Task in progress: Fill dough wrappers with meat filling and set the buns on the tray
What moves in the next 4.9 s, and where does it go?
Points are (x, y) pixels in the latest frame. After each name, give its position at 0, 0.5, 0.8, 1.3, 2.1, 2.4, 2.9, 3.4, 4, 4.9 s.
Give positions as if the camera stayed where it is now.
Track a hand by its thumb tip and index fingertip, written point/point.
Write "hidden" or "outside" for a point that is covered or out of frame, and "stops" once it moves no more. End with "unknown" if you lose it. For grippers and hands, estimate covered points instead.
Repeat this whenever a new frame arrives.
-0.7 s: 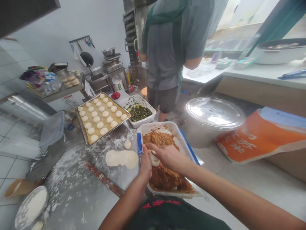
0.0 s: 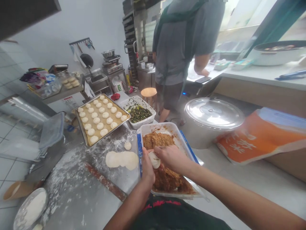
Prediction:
pleated white bun: (154, 159) (153, 160) (153, 159) (153, 158) (152, 155) (153, 161) (151, 159) (150, 161) (152, 163) (154, 167)
left hand: (143, 148)/(156, 152) (141, 147)/(155, 154) (141, 148)/(154, 151) (141, 147)/(153, 151) (139, 144)/(153, 147) (141, 146)/(155, 156) (138, 146)/(152, 151) (138, 147)/(154, 157) (142, 147)/(156, 155) (145, 148)/(159, 161)
right hand: (161, 158)/(159, 156) (160, 157)/(159, 157) (158, 154)/(159, 155) (157, 153)/(159, 156) (157, 149)/(158, 153) (158, 155)/(159, 160) (157, 155)/(156, 158) (157, 155)/(157, 157) (159, 158)/(159, 161) (158, 162)/(158, 164)

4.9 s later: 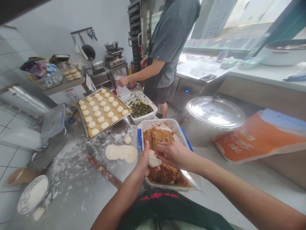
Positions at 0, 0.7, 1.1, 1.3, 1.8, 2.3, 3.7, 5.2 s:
pleated white bun: (154, 159) (154, 160) (153, 162) (151, 161) (150, 160) (148, 158) (150, 155) (149, 152)
left hand: (146, 141)/(160, 154) (147, 142)/(160, 156) (146, 144)/(158, 159) (143, 144)/(156, 157) (141, 145)/(154, 157) (139, 144)/(152, 153) (140, 144)/(151, 149) (142, 139)/(154, 150)
right hand: (159, 155)/(159, 157) (158, 155)/(160, 158) (155, 156)/(157, 158) (154, 154)/(156, 158) (152, 152)/(153, 155) (150, 151)/(151, 153) (152, 149)/(155, 152) (155, 149)/(156, 153)

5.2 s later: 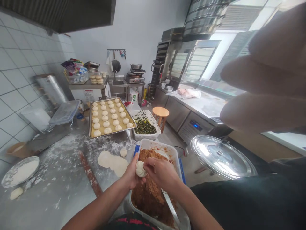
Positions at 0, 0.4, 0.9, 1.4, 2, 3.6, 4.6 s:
pleated white bun: (141, 169) (137, 167) (135, 169) (133, 154) (123, 149) stops
flat metal filling spatula: (169, 203) (169, 203) (169, 203) (169, 203) hidden (167, 185) hidden
left hand: (138, 153)/(146, 168) (133, 153)/(143, 164) (130, 157)/(141, 167) (115, 165)/(121, 170) (105, 171)/(109, 174) (104, 161)/(103, 159) (95, 163)/(100, 154)
right hand: (148, 165)/(147, 169) (142, 171)/(140, 166) (138, 164)/(139, 168) (134, 151)/(135, 153) (124, 144)/(124, 144) (175, 205)/(174, 206) (147, 152)/(148, 148)

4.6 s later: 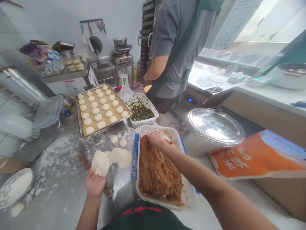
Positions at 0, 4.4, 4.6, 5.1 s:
round dough wrapper: (100, 163) (87, 184) (107, 173) (142, 172)
flat metal filling spatula: hidden (177, 182) (176, 179) (165, 176)
left hand: (92, 167)/(96, 156) (81, 185)/(84, 173) (100, 174)/(105, 163) (136, 167)/(140, 158)
right hand: (148, 141)/(148, 136) (172, 177)/(177, 183) (172, 171)/(174, 175) (170, 179)/(162, 168)

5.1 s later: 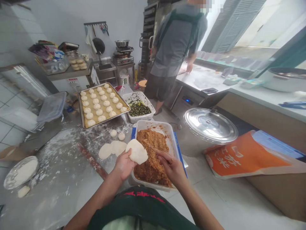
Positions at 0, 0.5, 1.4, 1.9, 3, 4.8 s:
round dough wrapper: (137, 151) (127, 147) (130, 146) (127, 149) (132, 151) hidden
flat metal filling spatula: (153, 149) (164, 148) (158, 141) (154, 138) (149, 133) hidden
left hand: (132, 148)/(136, 142) (116, 146)/(122, 139) (122, 142)/(130, 136) (121, 147)/(126, 141) (128, 148)/(132, 145) unknown
right hand: (160, 157)/(154, 150) (173, 156)/(167, 151) (167, 148)/(159, 141) (159, 140)/(152, 137) (154, 137)/(152, 137) unknown

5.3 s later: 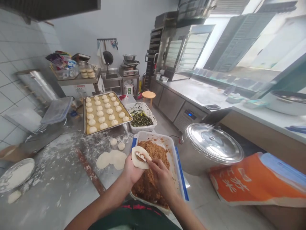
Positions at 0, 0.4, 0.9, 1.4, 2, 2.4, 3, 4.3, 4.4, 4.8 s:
round dough wrapper: (141, 157) (127, 152) (133, 158) (134, 162) (135, 166) (137, 167) (141, 164) (140, 167) stops
flat metal filling spatula: (143, 158) (161, 160) (159, 158) (168, 158) (167, 155) (167, 163) (146, 163) (170, 171) (170, 171) (169, 176)
left hand: (137, 151)/(141, 150) (124, 149)/(128, 145) (129, 154)/(135, 151) (132, 157)/(137, 154) (132, 160)/(137, 157) (134, 161)/(139, 158) (137, 157)/(141, 156) (136, 160)/(142, 159) stops
right hand: (154, 168)/(146, 161) (170, 167)/(162, 164) (167, 167)/(158, 158) (174, 163)/(166, 159) (176, 158)/(168, 157) (179, 168)/(170, 166) (159, 173)/(149, 163) (178, 175)/(173, 174) (180, 177)/(174, 176) (176, 178)/(166, 176)

